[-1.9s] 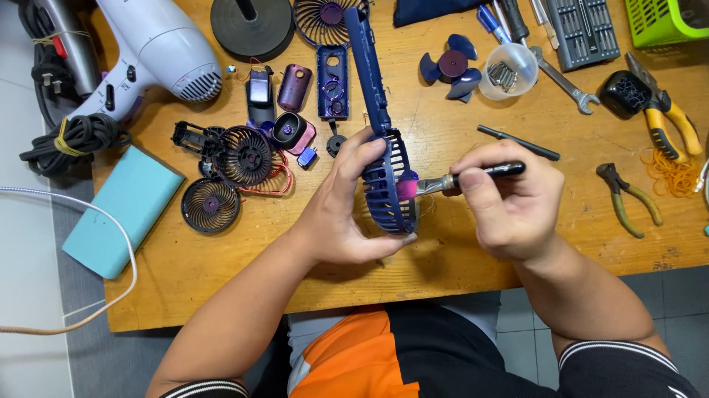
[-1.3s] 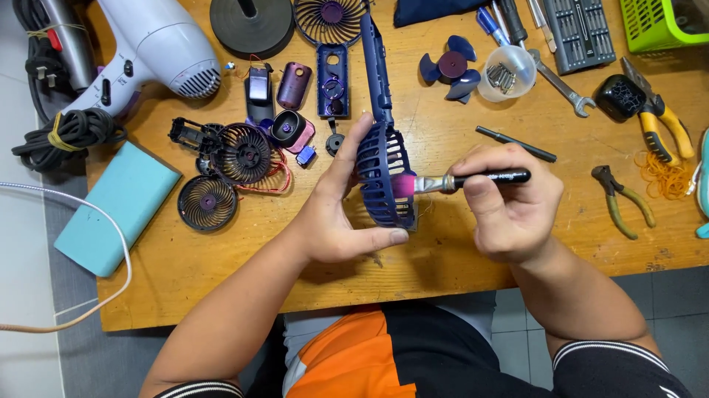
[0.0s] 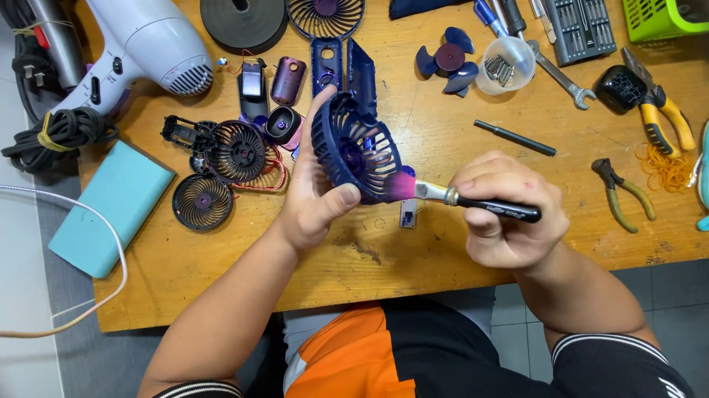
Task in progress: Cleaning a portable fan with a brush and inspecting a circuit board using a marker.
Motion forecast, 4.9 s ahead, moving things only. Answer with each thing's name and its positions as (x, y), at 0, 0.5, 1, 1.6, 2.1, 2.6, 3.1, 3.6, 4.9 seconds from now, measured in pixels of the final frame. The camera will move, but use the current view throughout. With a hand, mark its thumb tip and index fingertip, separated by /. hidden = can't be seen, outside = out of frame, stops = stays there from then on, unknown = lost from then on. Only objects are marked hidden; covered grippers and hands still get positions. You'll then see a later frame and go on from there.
navy fan housing with round grille and handle: (357, 138) (357, 148) (359, 162) (377, 180) (374, 184) (400, 187) (409, 176) (407, 175) (421, 169)
pink-bristled brush with black handle: (460, 200) (463, 185) (459, 183) (459, 145) (500, 113) (532, 90) (516, 149) (497, 143) (530, 103)
left hand: (356, 188)/(328, 90) (316, 192)/(360, 142) (309, 205)/(350, 122) (337, 236)/(378, 130) (325, 245)/(378, 131) (381, 284)/(401, 157) (399, 256)/(421, 182) (399, 260)/(412, 174) (392, 237)/(428, 196)
right hand: (470, 215)/(465, 190) (471, 202)/(466, 176) (465, 191)/(460, 171) (452, 156)/(454, 143) (497, 115)/(507, 106) (551, 81)/(538, 81) (543, 144)/(520, 141) (504, 138)/(496, 134) (529, 118)/(535, 94)

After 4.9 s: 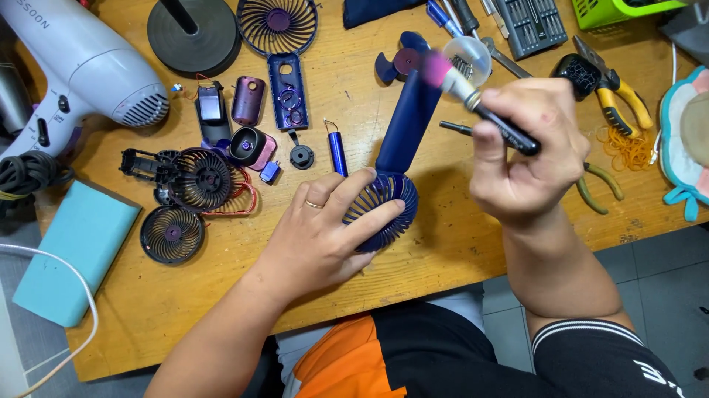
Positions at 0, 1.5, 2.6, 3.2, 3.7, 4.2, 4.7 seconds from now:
navy fan housing with round grille and handle: (390, 177) (349, 180) (335, 173) (379, 120) (372, 130) (376, 129) (368, 131)
pink-bristled brush with black handle: (480, 107) (381, 208) (394, 136) (417, 110) (409, 123) (409, 124) (384, 154)
small blue motor with wired circuit board: (383, 186) (383, 186) (383, 186) (383, 186) (375, 199) (374, 207) (368, 230)
left hand: (369, 247)/(398, 205) (297, 194)/(362, 174) (252, 150)/(342, 143) (381, 214)/(380, 179) (382, 210)/(374, 186) (383, 220)/(372, 198) (375, 241)/(383, 221)
right hand: (481, 123)/(484, 98) (392, 224)/(387, 199) (386, 191)/(390, 167) (394, 168)/(415, 137) (386, 177)/(408, 153) (379, 178)/(408, 149) (391, 190)/(382, 173)

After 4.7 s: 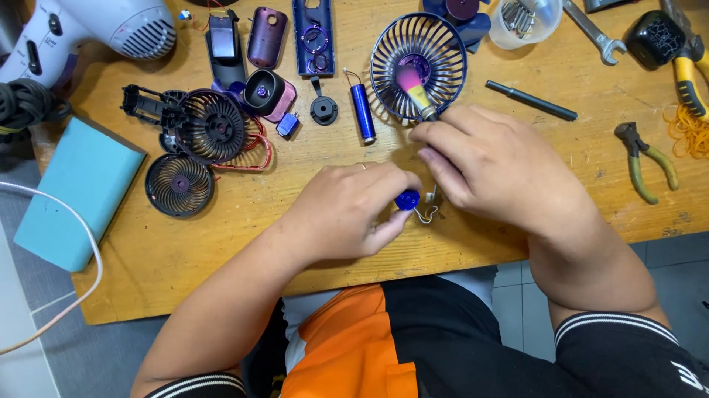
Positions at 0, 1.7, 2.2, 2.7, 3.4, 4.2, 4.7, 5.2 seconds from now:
navy fan housing with round grille and handle: (420, 77) (425, 91) stops
pink-bristled brush with black handle: (428, 111) (404, 145) stops
small blue motor with wired circuit board: (408, 201) (374, 142) (375, 139) (375, 155) (388, 182) (442, 177) (429, 175) (417, 173)
dark navy cloth: hidden hidden outside outside (402, 174) (426, 211) (424, 205) (399, 217)
left hand: (402, 211)/(414, 190) (373, 160)/(390, 106) (375, 157)/(387, 104) (377, 175)/(388, 128) (397, 198)/(382, 147) (392, 213)/(405, 137) (368, 190)/(398, 167) (398, 190)/(393, 164)

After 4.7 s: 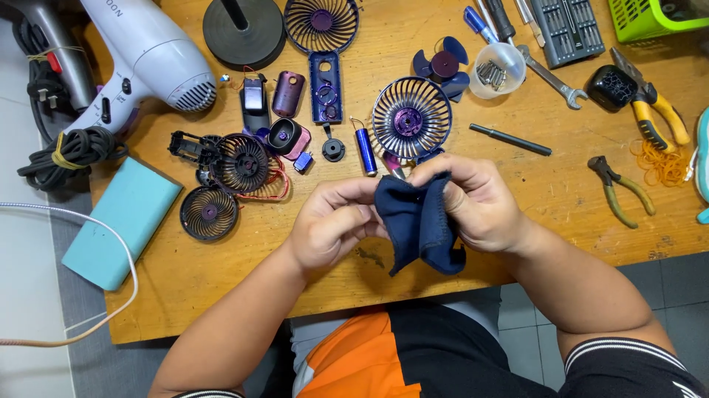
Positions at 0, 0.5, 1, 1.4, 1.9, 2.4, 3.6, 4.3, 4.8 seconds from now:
small blue motor with wired circuit board: (420, 195) (411, 193) (401, 192) hidden hidden hidden hidden (404, 210) (393, 187)
dark navy cloth: (419, 221) (397, 231) (392, 226) (402, 222) (405, 216) (410, 212) (413, 234) (397, 229) (402, 207)
left hand: (371, 210)/(396, 191) (396, 208)/(391, 187) (376, 200)/(388, 192) (390, 209)/(397, 184) (397, 208)/(400, 188) (399, 216)/(402, 187) (412, 237)/(412, 195) (396, 223)/(394, 205) (397, 203)/(393, 169)
right hand: (445, 180)/(420, 178) (406, 203)/(389, 187) (403, 211)/(393, 177) (416, 205)/(408, 192) (413, 213)/(404, 178) (407, 207)/(393, 178) (416, 200)/(398, 227) (430, 201)/(422, 192) (411, 197)/(405, 174)

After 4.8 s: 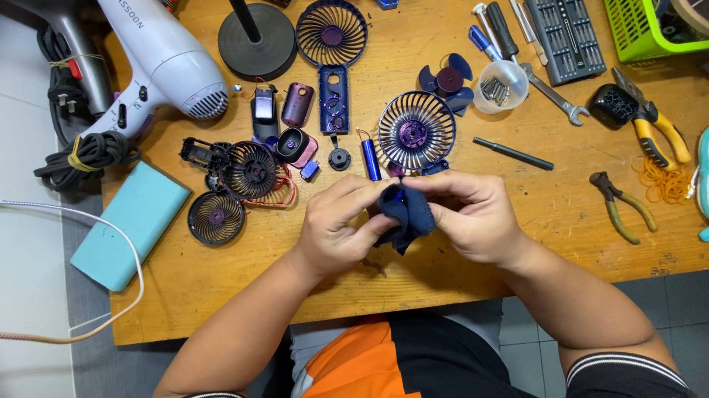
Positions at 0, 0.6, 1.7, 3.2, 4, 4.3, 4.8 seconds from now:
left hand: (400, 213)/(397, 179) (393, 205)/(399, 198) (385, 205)/(391, 212) (368, 192)/(377, 167) (388, 197)/(397, 188) (394, 209)/(389, 174) (393, 215)/(389, 180)
right hand: (415, 207)/(409, 185) (410, 214)/(407, 187) (416, 199)/(406, 184) (418, 199)/(394, 171) (404, 212)/(403, 180) (407, 204)/(409, 177) (397, 207)/(399, 188)

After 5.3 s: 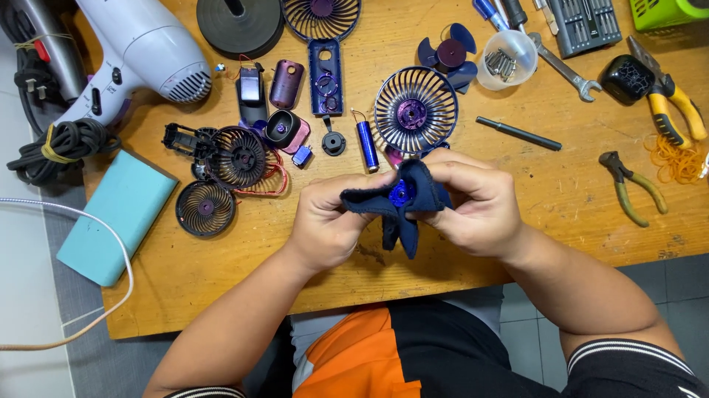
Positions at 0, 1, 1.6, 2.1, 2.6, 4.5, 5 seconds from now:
small blue motor with wired circuit board: (400, 195) (402, 189) (404, 184) (406, 179) (409, 184) (365, 168) (355, 158)
dark navy cloth: (400, 202) (393, 200) (392, 204) (409, 181) (406, 201) (408, 13) hidden
left hand: (389, 203)/(389, 175) (398, 207)/(393, 174) (390, 205)/(394, 185) (387, 188)/(395, 161) (386, 188)/(395, 179) (364, 184)/(367, 144) (333, 158)/(376, 144)
right hand: (401, 201)/(406, 188) (400, 205)/(396, 173) (393, 207)/(390, 195) (412, 171)/(407, 172) (419, 168)/(400, 167) unknown

